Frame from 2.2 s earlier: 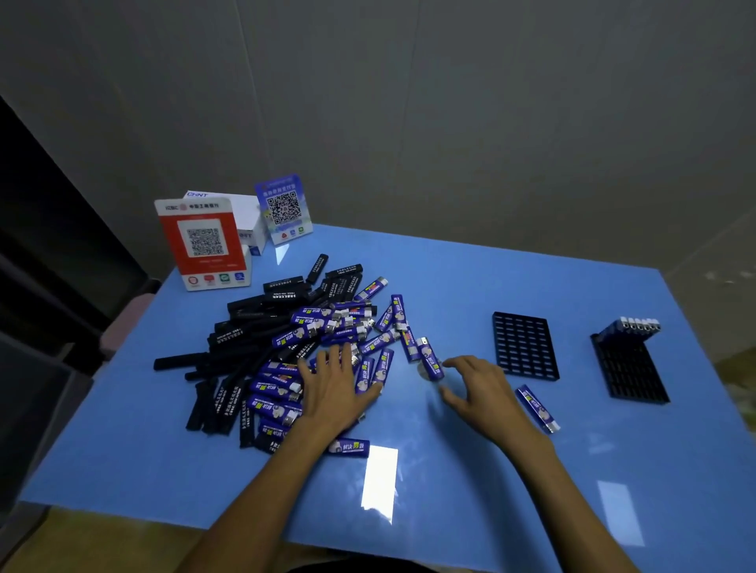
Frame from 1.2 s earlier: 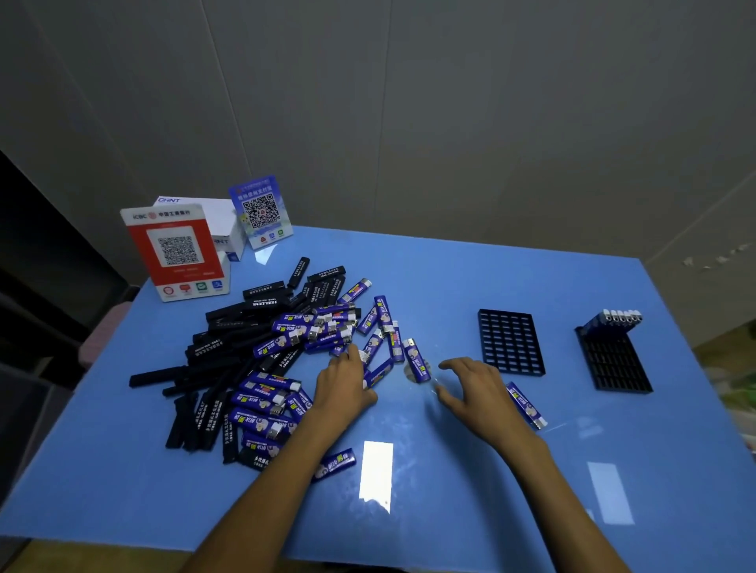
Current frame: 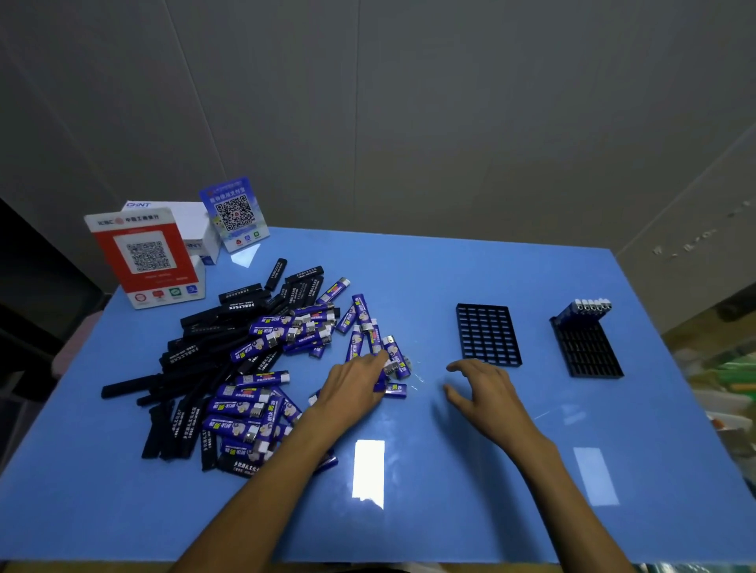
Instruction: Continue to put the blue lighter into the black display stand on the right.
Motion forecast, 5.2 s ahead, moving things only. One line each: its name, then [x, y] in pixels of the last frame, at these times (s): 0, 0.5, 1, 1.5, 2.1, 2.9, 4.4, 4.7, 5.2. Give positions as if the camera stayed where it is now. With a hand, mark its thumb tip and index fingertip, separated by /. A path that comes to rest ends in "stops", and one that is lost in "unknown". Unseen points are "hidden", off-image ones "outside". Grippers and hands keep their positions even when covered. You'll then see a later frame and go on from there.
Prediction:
bunch of blue lighters: [380, 385] [381, 391] [449, 396] [504, 379] [509, 382] [621, 343] [593, 337] [585, 331] [576, 328]
blue lighter: [503, 396] [503, 396] [503, 396] [520, 407] hidden hidden hidden hidden hidden
blue lighter: hidden hidden hidden hidden hidden hidden [664, 322] [651, 312] [638, 304]
left hand: [383, 382]/[382, 362] [380, 408]/[366, 391] [450, 410]/[437, 399] [522, 389]/[492, 383] [526, 404]/[502, 397] [637, 363]/[628, 360] [614, 352]/[597, 347] [604, 344]/[586, 341] [596, 342]/[578, 338]
right hand: [448, 385]/[449, 367] [463, 392]/[465, 373] [528, 404]/[528, 384] [593, 399]/[585, 380] [604, 395]/[593, 377] [648, 349]/[640, 337] [649, 325]/[641, 319] [642, 308]/[628, 307] [627, 307]/[620, 305]

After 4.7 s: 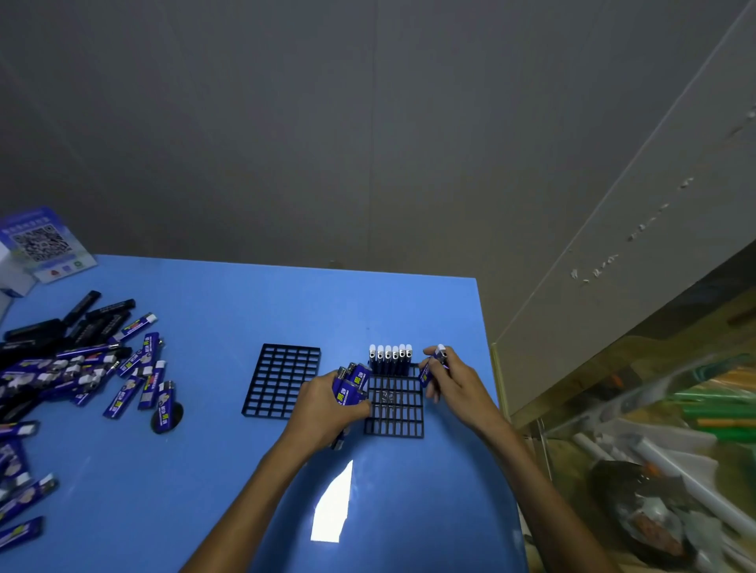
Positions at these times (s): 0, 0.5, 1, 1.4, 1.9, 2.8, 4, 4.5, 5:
bunch of blue lighters: [350, 388] [349, 383] [347, 383] [347, 383] [352, 387] [362, 400] [348, 395] stops
blue lighter: [432, 366] [426, 356] [423, 356] [423, 355] [417, 358] stops
blue lighter: hidden hidden hidden hidden hidden [371, 382] [430, 357] [447, 356] [438, 358]
left hand: [366, 405]/[351, 399] [366, 400]/[350, 395] [363, 399]/[348, 396] [363, 401]/[347, 396] [362, 405]/[345, 395] [376, 425]/[357, 406] [357, 415]/[345, 405] stops
right hand: [431, 359]/[423, 356] [423, 357]/[417, 353] [423, 360]/[424, 353] [421, 360]/[419, 349] [414, 361]/[414, 352] [374, 390]/[379, 378] [438, 366]/[428, 369] [442, 362]/[435, 364] [440, 354]/[434, 353]

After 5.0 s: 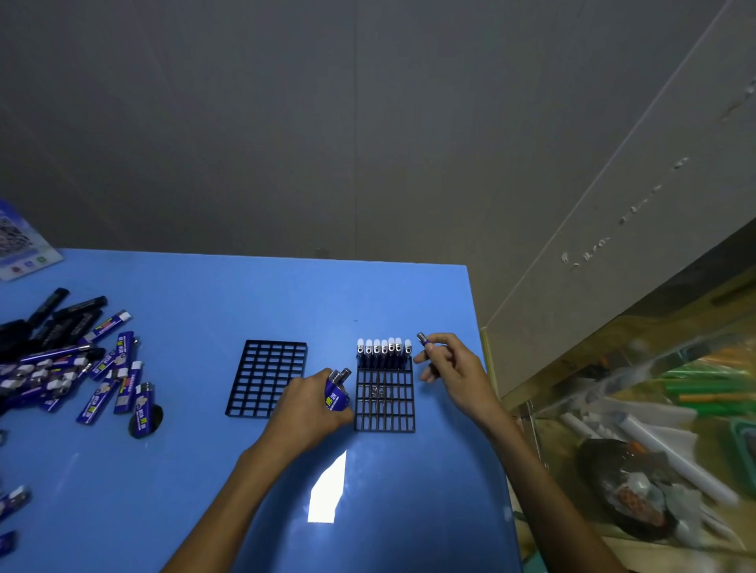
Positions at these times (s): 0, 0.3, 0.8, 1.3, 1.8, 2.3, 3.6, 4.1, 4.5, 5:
bunch of blue lighters: [337, 392] [336, 392] [336, 392] [336, 393] [333, 392] [332, 391] [319, 422] [303, 423] [297, 419] [293, 414]
blue lighter: [429, 352] [429, 353] [441, 352] [435, 353] [421, 351] [412, 352] stops
blue lighter: hidden hidden hidden hidden hidden hidden [340, 399] [372, 385] [363, 366] [357, 368]
left hand: [347, 410]/[334, 399] [345, 410]/[334, 400] [347, 410]/[336, 398] [345, 409]/[334, 398] [344, 407]/[332, 397] [342, 407]/[330, 399] [326, 445]/[317, 428] [317, 449]/[306, 429] [311, 442]/[299, 421] [307, 434]/[293, 418]
right hand: [430, 347]/[424, 346] [435, 347]/[426, 344] [433, 352]/[423, 347] [423, 356]/[423, 342] [412, 365]/[412, 346] [407, 363]/[409, 343] [362, 387]/[360, 382] [381, 379]/[379, 376] [369, 374]/[371, 367] [360, 375]/[361, 363]

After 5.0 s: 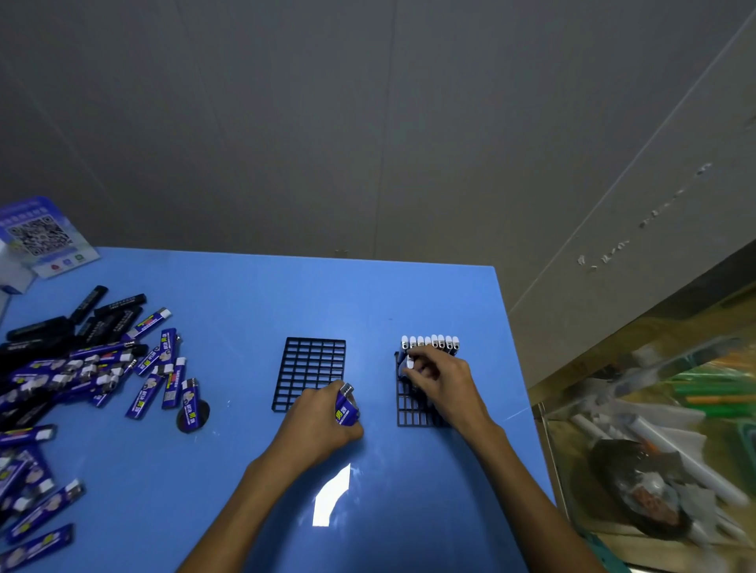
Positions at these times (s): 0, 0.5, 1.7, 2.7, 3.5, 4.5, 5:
bunch of blue lighters: [345, 408] [346, 408] [376, 422] [379, 420] [356, 410] stops
blue lighter: hidden hidden [378, 407] [392, 392] [431, 359] [419, 361] [416, 362]
left hand: [359, 427]/[346, 411] [361, 429]/[349, 409] [389, 446]/[388, 410] [387, 437]/[376, 425] [374, 429]/[364, 415] stops
right hand: [406, 371]/[407, 358] [402, 368]/[405, 351] [386, 409]/[378, 396] [416, 378]/[410, 374] [430, 369]/[432, 361] [421, 373]/[419, 353] [416, 372]/[415, 356]

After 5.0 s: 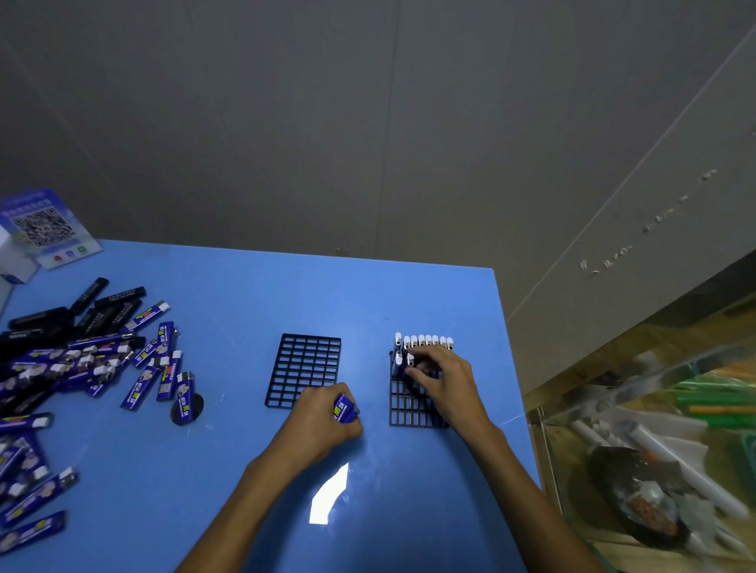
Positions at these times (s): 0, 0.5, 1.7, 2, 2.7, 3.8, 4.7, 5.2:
bunch of blue lighters: [344, 409] [348, 410] [375, 424] [357, 422] [351, 416] [347, 409] stops
blue lighter: hidden hidden [390, 416] [424, 385] [437, 382] [429, 363] [418, 363] [418, 361]
left hand: [363, 427]/[353, 413] [365, 428]/[357, 416] [383, 441]/[372, 427] [375, 422]/[377, 431] [371, 410]/[365, 426] [366, 402]/[362, 413] stops
right hand: [409, 372]/[408, 356] [406, 369]/[406, 347] [396, 402]/[394, 401] [431, 378]/[428, 366] [430, 389]/[441, 384] [422, 368]/[427, 358] [414, 370]/[416, 356] [413, 366]/[418, 355]

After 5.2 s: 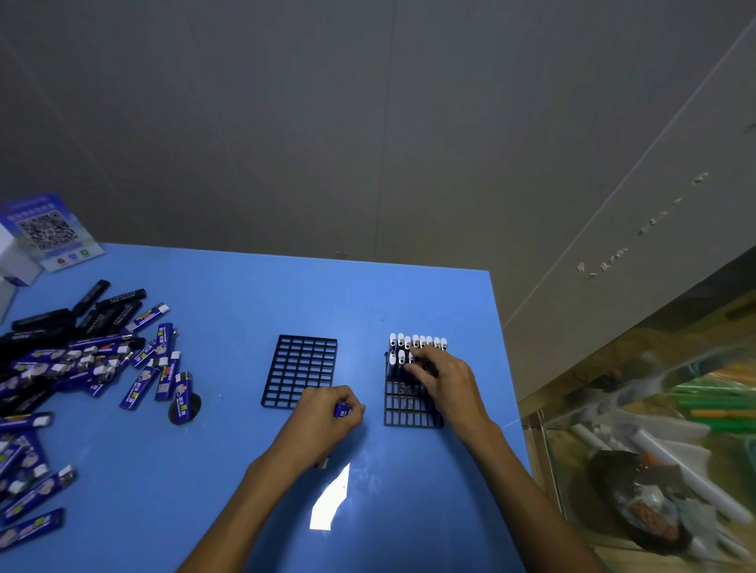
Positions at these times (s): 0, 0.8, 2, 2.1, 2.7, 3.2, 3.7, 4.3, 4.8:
bunch of blue lighters: [341, 410] [365, 418] hidden hidden hidden [347, 414] [356, 405] stops
blue lighter: hidden hidden [421, 370] [422, 370] [430, 369] [432, 362] [437, 360] [439, 364] [443, 365]
left hand: [359, 404]/[357, 414] [378, 435]/[376, 418] [331, 438]/[381, 414] [331, 436]/[382, 416] [340, 416]/[370, 409] [342, 421]/[378, 404] [367, 406]/[373, 399] [362, 397]/[375, 404] [362, 397]/[374, 402]
right hand: [407, 366]/[412, 355] [368, 428]/[363, 414] [436, 379]/[423, 365] [435, 377]/[425, 365] [432, 375]/[435, 372] [432, 371]/[424, 364] [435, 372]/[417, 363] [428, 370]/[429, 366] [429, 363]/[431, 362]

